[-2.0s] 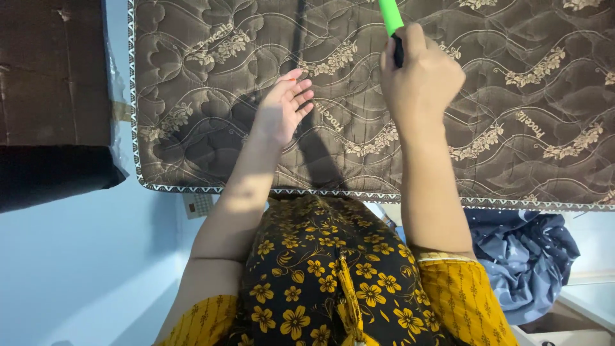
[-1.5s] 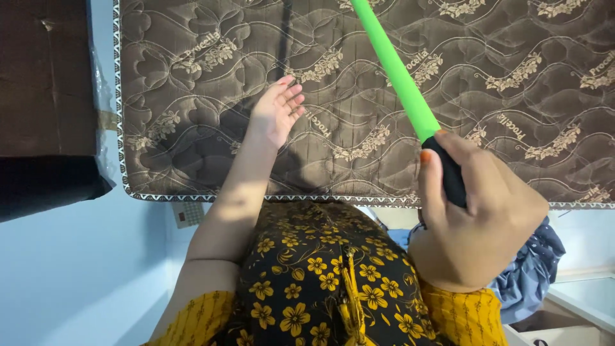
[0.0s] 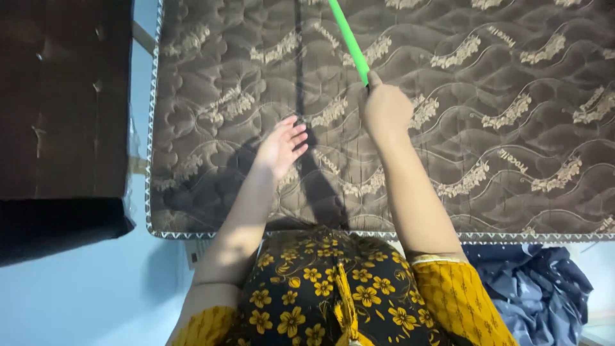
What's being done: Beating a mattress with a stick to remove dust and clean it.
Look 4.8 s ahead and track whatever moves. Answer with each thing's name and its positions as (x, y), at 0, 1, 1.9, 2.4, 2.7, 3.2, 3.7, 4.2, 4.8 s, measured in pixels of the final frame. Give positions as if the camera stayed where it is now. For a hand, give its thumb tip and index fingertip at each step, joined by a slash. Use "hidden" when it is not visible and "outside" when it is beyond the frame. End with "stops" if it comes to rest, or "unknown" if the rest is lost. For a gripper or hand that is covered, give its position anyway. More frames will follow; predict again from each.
green stick with black grip: (348, 37) (309, 69) (297, 104) (275, 80) (274, 60) (271, 46) (265, 97) (269, 83) (268, 75)
left hand: (286, 126)/(293, 119) (279, 126)/(287, 120) (255, 139)/(260, 131) (246, 164)/(251, 158) (243, 172)/(248, 167) (249, 166)/(253, 161) (237, 155)/(243, 149) (234, 160)/(240, 156) (238, 159)/(244, 154)
right hand: (367, 92)/(373, 79) (335, 138)/(343, 115) (349, 157)/(348, 129) (309, 113)/(308, 91) (297, 85)/(295, 64) (283, 65)/(284, 47) (308, 130)/(304, 106) (292, 102)/(288, 83) (279, 85)/(276, 69)

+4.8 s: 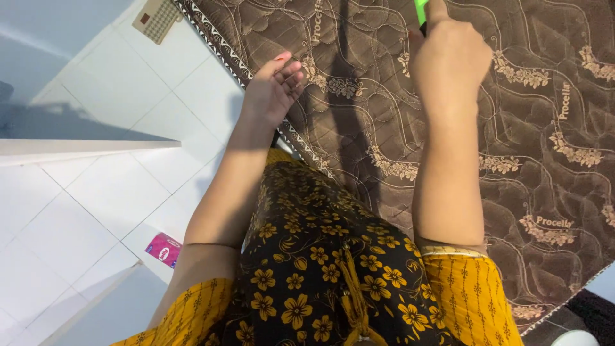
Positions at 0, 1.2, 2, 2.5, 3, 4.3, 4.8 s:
green stick with black grip: (421, 8) (387, 37) (358, 106) (358, 101) (369, 100) (507, 104) (575, 89)
left hand: (282, 58)/(289, 52) (283, 56)/(291, 54) (311, 21)/(310, 20) unknown
right hand: (418, 34)/(437, 11) (396, 103)/(415, 71) (420, 223)/(431, 185) (407, 205)/(417, 169) (411, 208)/(418, 171) (456, 201)/(473, 170) (513, 153)/(544, 130)

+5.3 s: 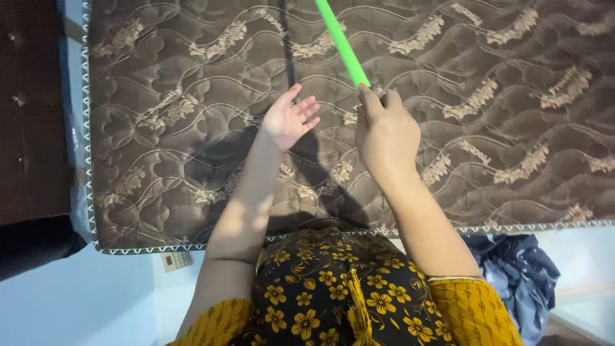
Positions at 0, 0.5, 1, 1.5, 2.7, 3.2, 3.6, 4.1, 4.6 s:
green stick with black grip: (341, 43) (349, 97) (379, 69) (378, 11) outside (388, 89) (430, 127) (448, 99) (459, 61)
left hand: (292, 90)/(299, 88) (336, 79)/(345, 81) (341, 85)/(350, 85) (309, 95)/(322, 89) (314, 97)/(327, 95) (373, 69)/(384, 70) (415, 114)/(423, 110) (361, 104)/(370, 103) (359, 102)/(367, 99)
right hand: (364, 111)/(362, 87) (370, 190)/(381, 179) (375, 134)/(385, 133) (378, 74)/(388, 76) (395, 72)/(409, 60) (393, 173)/(411, 175) (415, 245)/(439, 241) (425, 178)/(422, 182) (446, 121)/(447, 106)

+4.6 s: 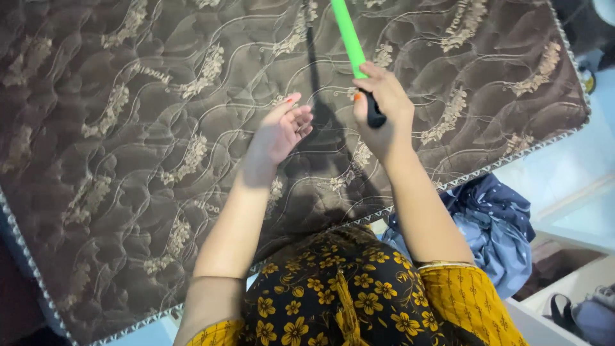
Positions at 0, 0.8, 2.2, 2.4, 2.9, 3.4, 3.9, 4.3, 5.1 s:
green stick with black grip: (349, 37) (314, 83) (367, 104) (368, 108) (369, 100) (360, 91) (360, 86) (364, 81) (357, 67)
left hand: (290, 102)/(298, 95) (311, 73)/(311, 69) (365, 93)/(366, 86) (365, 85)/(367, 80) (366, 75)/(368, 68) (357, 55)/(358, 49) (354, 50)/(353, 36) (357, 35)/(353, 21) (351, 34)/(354, 28)
right hand: (363, 95)/(358, 82) (335, 184)/(333, 167) (394, 229)/(397, 205) (391, 212)/(391, 190) (380, 190)/(381, 172) (371, 179)/(372, 162) (362, 166)/(365, 153) (366, 161)/(371, 146) (366, 149)/(371, 131)

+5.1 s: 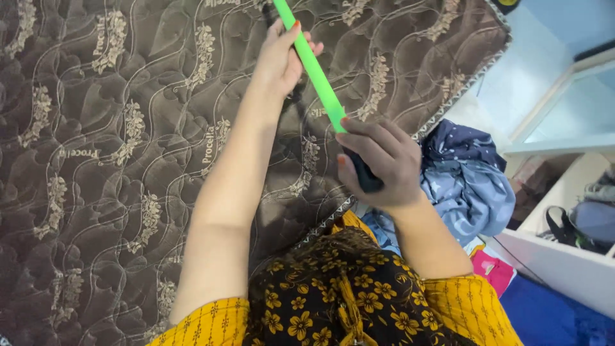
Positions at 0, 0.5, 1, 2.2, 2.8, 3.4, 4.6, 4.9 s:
green stick with black grip: (311, 65) (379, 121) (363, 106) (298, 50) (323, 80) (321, 74) (348, 32) (326, 66)
left hand: (297, 28)/(297, 20) (366, 90)/(360, 76) (352, 65)/(347, 52) (283, 15)/(275, 4) (313, 66)/(301, 57) (301, 53)/(285, 47) (298, 68)/(297, 51) (303, 59)/(305, 53)
right hand: (342, 154)/(343, 137) (435, 249)/(429, 227) (394, 204)/(390, 186) (326, 118)/(328, 88) (388, 180)/(387, 150) (388, 155)/(372, 127) (377, 92)/(377, 69) (397, 140)/(396, 119)

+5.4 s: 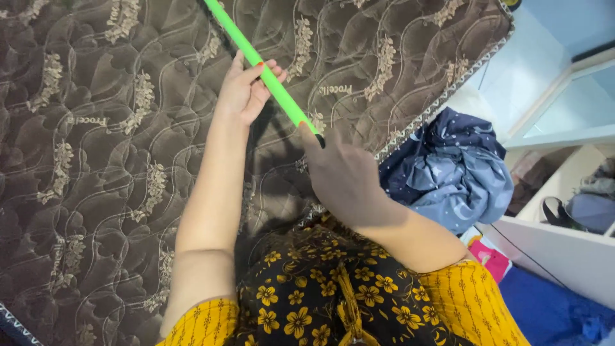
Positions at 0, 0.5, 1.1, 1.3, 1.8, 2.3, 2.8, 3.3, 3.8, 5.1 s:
green stick with black grip: (261, 69) (363, 112) (363, 99) (355, 99) (347, 91) (339, 91) (384, 128) (403, 184) (400, 189) (428, 244)
left hand: (260, 66)/(246, 45) (358, 99)/(354, 70) (361, 75)/(349, 52) (349, 60)/(354, 60) (338, 54)/(327, 39) (332, 55)/(322, 39) (376, 98)/(378, 86) (395, 152)/(396, 136) (390, 152)/(386, 134) (414, 206)/(411, 188)
right hand: (320, 155)/(305, 123) (366, 216)/(375, 183) (378, 171)/(372, 143) (370, 161)/(364, 130) (359, 169)/(356, 129) (348, 161)/(346, 128) (382, 219)/(400, 191) (419, 291)/(420, 257) (415, 287)/(414, 253) outside/(451, 322)

